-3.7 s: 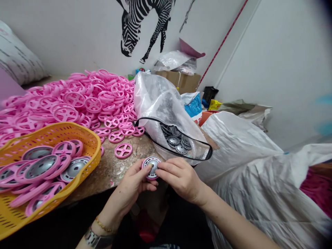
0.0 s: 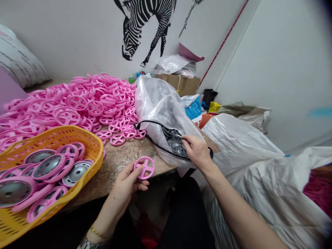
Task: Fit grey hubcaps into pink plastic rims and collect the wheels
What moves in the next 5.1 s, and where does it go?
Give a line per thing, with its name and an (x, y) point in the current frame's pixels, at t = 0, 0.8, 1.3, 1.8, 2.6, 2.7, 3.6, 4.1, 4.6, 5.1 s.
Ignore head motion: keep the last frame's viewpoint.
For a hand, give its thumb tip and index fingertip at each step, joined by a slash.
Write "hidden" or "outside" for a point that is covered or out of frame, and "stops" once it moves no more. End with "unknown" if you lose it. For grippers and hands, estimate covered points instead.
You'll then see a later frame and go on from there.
pink plastic rim: (144, 167) (157, 177) (160, 176) (161, 178) (157, 175) (155, 175) (38, 160) stops
grey hubcap: (177, 138) (157, 175) (160, 177) (161, 182) (157, 176) (155, 177) (38, 162) stops
pink plastic rim: (139, 133) (139, 133) (139, 133) (139, 133) (139, 133) (139, 133) (140, 135) (139, 144) (138, 168) (142, 169)
left hand: (147, 168)/(145, 165) (158, 174)/(158, 174) (159, 176)/(161, 170) (160, 179)/(165, 178) (157, 181)/(156, 167) (156, 180)/(154, 165) (82, 154)/(94, 149) (132, 163)/(128, 159) (144, 167)/(141, 159) (144, 166)/(143, 167)
right hand: (183, 141)/(179, 139) (168, 178)/(156, 174) (164, 174)/(160, 170) (163, 180)/(162, 179) (159, 179)/(156, 173) (158, 178)/(155, 173) (139, 146)/(139, 141) (139, 148)/(139, 148) (144, 166)/(146, 171) (183, 153)/(180, 147)

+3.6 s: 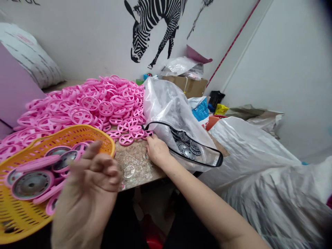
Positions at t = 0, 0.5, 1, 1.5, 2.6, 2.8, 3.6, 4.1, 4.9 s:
pink plastic rim: (148, 135) (147, 144) (148, 168) (151, 169) (156, 168) (158, 168) (166, 173) (168, 174) (166, 176)
grey hubcap: hidden hidden hidden (187, 151) (187, 146) (176, 160) (167, 171) (168, 178) (166, 177)
left hand: (99, 152)/(108, 147) (142, 162)/(138, 158) (153, 167)/(149, 159) (153, 167)/(151, 167) (160, 166)/(157, 165) (161, 166)/(160, 166) (168, 176)/(167, 168) (168, 176)/(172, 171) (169, 181)/(168, 169)
right hand: (147, 146)/(146, 141) (147, 148)/(147, 148) (154, 166)/(156, 171) (190, 155)/(187, 148) (194, 149)/(187, 147) (188, 165)/(178, 163) (179, 172)/(172, 163) (172, 175)/(168, 174) (168, 174)/(167, 175)

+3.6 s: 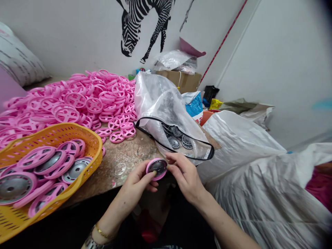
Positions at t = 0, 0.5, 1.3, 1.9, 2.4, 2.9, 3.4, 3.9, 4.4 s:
pink plastic rim: (156, 169) (159, 170) (157, 172) (151, 169) (33, 203) stops
grey hubcap: (158, 167) (159, 174) (157, 173) (150, 172) (107, 184) (33, 204) stops
pink plastic rim: (129, 133) (129, 133) (129, 133) (129, 133) (129, 133) (126, 128) (136, 159) (140, 159) (141, 160)
left hand: (159, 172)/(158, 164) (159, 172)/(163, 167) (159, 177)/(160, 165) (151, 176)/(150, 162) (10, 163)/(64, 147) (127, 159)/(123, 154) (139, 159)/(138, 157) (143, 161)/(140, 159) (144, 161)/(142, 159)
right hand: (169, 167)/(162, 159) (162, 171)/(158, 170) (159, 170)/(158, 171) (147, 170)/(149, 170) (133, 147)/(131, 142) (129, 139)/(128, 139) (141, 168)/(139, 165) (187, 141)/(186, 137) (188, 141)/(188, 139)

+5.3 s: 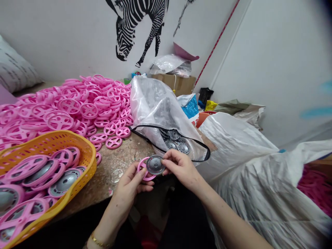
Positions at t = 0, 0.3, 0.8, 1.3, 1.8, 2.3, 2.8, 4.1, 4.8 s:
pink plastic rim: (147, 169) (149, 172) (154, 175) (153, 176) (142, 169) (109, 174) (64, 180) stops
grey hubcap: (155, 165) (150, 173) (154, 179) (152, 177) (142, 170) (108, 174) (64, 180) stops
pink plastic rim: hidden hidden hidden hidden hidden hidden (123, 131) (130, 150) (134, 163)
left hand: (150, 169)/(148, 165) (150, 173)/(150, 168) (154, 176)/(157, 176) (154, 180)/(153, 167) (147, 175)/(140, 163) (77, 159)/(95, 154) (126, 165)/(122, 161) (127, 164)/(122, 159) (135, 168)/(130, 163)
right hand: (162, 162)/(163, 163) (156, 168)/(157, 166) (156, 177)/(155, 178) (155, 175)/(154, 175) (148, 171)/(143, 164) (127, 156)/(125, 149) (120, 138)/(121, 134) (129, 159)/(131, 156) (155, 157)/(151, 155)

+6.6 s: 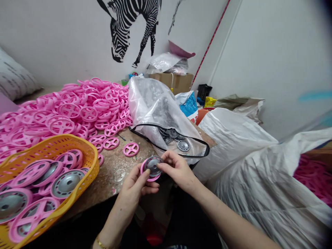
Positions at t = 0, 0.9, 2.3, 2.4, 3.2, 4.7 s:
pink plastic rim: (151, 169) (154, 172) (47, 164) (27, 205) stops
grey hubcap: (153, 167) (155, 176) (42, 164) (41, 167) (26, 204) (26, 204)
pink plastic rim: (131, 149) (131, 149) (130, 150) (130, 150) (140, 167) (154, 172)
grey hubcap: (183, 145) (183, 145) (183, 145) (183, 145) (183, 145) (155, 173)
left hand: (154, 171)/(152, 165) (155, 175)/(156, 169) (17, 169)/(57, 155) (16, 170)/(58, 155) (139, 171)/(141, 165) (158, 174)/(155, 167)
right hand: (156, 165)/(162, 164) (156, 172)/(154, 172) (129, 157)/(130, 147) (128, 158)/(129, 146) (152, 159)/(149, 156) (158, 164)/(159, 166)

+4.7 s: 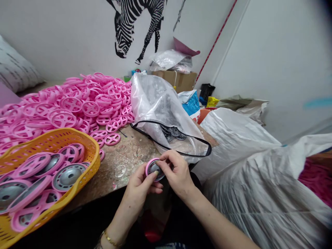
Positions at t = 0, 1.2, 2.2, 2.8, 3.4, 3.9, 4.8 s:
pink plastic rim: (155, 169) (156, 172) (31, 173) stops
grey hubcap: (156, 169) (155, 174) (31, 173) stops
pink plastic rim: (112, 138) (112, 138) (111, 140) (122, 163) (133, 167) (130, 170) (131, 167)
left hand: (159, 171)/(156, 164) (156, 177)/(156, 165) (118, 164)/(119, 161) (125, 159)/(128, 158) (137, 161)/(136, 164) stops
right hand: (160, 161)/(160, 163) (152, 173)/(153, 173) (114, 144)/(114, 142) (124, 174)/(128, 172) (167, 133)/(166, 132) (169, 132)/(169, 131) (179, 134)/(179, 134)

